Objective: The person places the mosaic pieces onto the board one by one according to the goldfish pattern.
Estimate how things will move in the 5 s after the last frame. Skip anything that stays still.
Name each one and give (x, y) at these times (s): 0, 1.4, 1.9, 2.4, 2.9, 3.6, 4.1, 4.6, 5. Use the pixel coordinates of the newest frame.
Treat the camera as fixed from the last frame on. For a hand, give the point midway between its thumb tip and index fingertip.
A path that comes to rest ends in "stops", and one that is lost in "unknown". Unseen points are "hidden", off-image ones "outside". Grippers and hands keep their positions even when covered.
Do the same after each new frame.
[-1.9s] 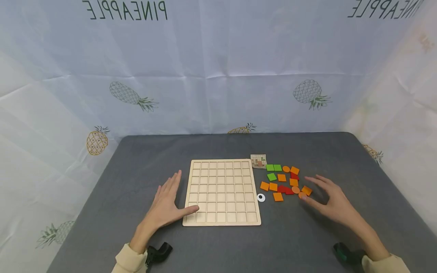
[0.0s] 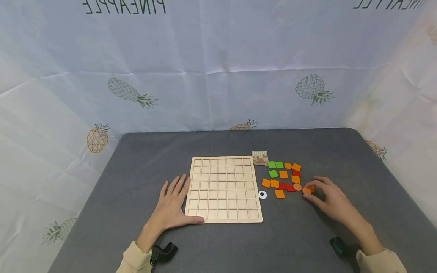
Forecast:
salmon-orange round mosaic piece: (307, 191) (264, 173) (240, 174) (219, 179) (201, 185) (194, 192) stops
right hand: (307, 196) (263, 177) (238, 177) (215, 183) (197, 188) (190, 196) stops

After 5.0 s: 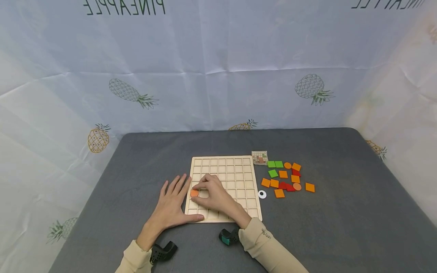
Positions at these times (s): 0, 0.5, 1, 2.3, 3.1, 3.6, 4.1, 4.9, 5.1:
right hand: (191, 197) (191, 196) (201, 188) (283, 184) (299, 190) (301, 192) (300, 193) (298, 198) (295, 197)

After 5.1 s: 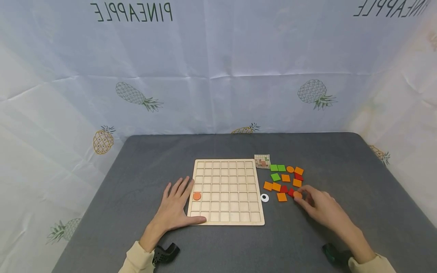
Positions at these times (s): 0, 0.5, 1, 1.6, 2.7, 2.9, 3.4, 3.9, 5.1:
salmon-orange round mosaic piece: (298, 195) (283, 191) (263, 185) (242, 184) (212, 180) (206, 178) (200, 179) stops
right hand: (298, 200) (282, 195) (262, 190) (241, 189) (209, 183) (203, 182) (197, 181) (196, 181) (218, 170)

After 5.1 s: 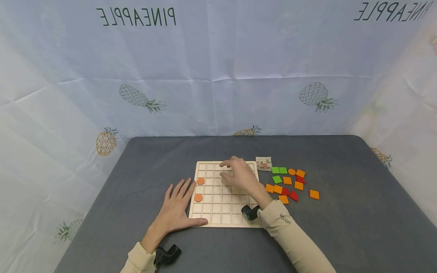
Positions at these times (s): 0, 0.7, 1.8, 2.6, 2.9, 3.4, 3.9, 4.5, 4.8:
bright orange round mosaic piece: (292, 171) (292, 171) (292, 171) (292, 170) (290, 168) (278, 164) (262, 166) (244, 172) (234, 176)
right hand: (219, 172) (265, 166) (292, 174) (293, 174) (291, 171) (279, 168) (262, 169) (242, 176) (231, 181)

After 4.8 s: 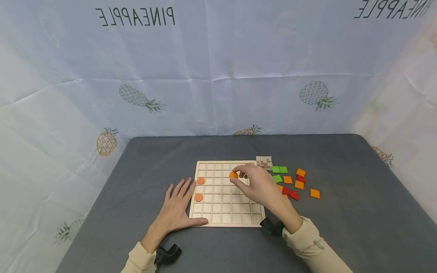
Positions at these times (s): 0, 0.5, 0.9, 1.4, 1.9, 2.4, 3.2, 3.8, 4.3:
bright orange round mosaic piece: (234, 175) (219, 186) (210, 197) (207, 208) stops
right hand: (231, 180) (216, 191) (206, 201) (204, 212) (204, 211) (205, 211) (215, 203) (250, 192) (278, 190)

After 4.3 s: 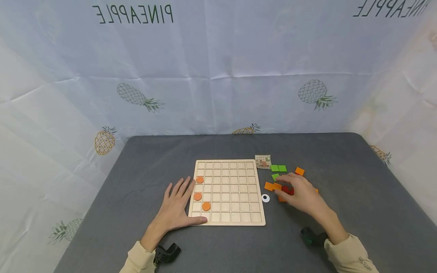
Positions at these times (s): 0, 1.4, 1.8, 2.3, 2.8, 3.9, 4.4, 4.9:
red square mosaic piece: hidden (294, 197) (293, 197) (293, 196) (292, 195) (275, 189) (265, 190) (249, 191)
right hand: (277, 189) (294, 203) (295, 202) (296, 203) (296, 203) (277, 197) (267, 197) (251, 197)

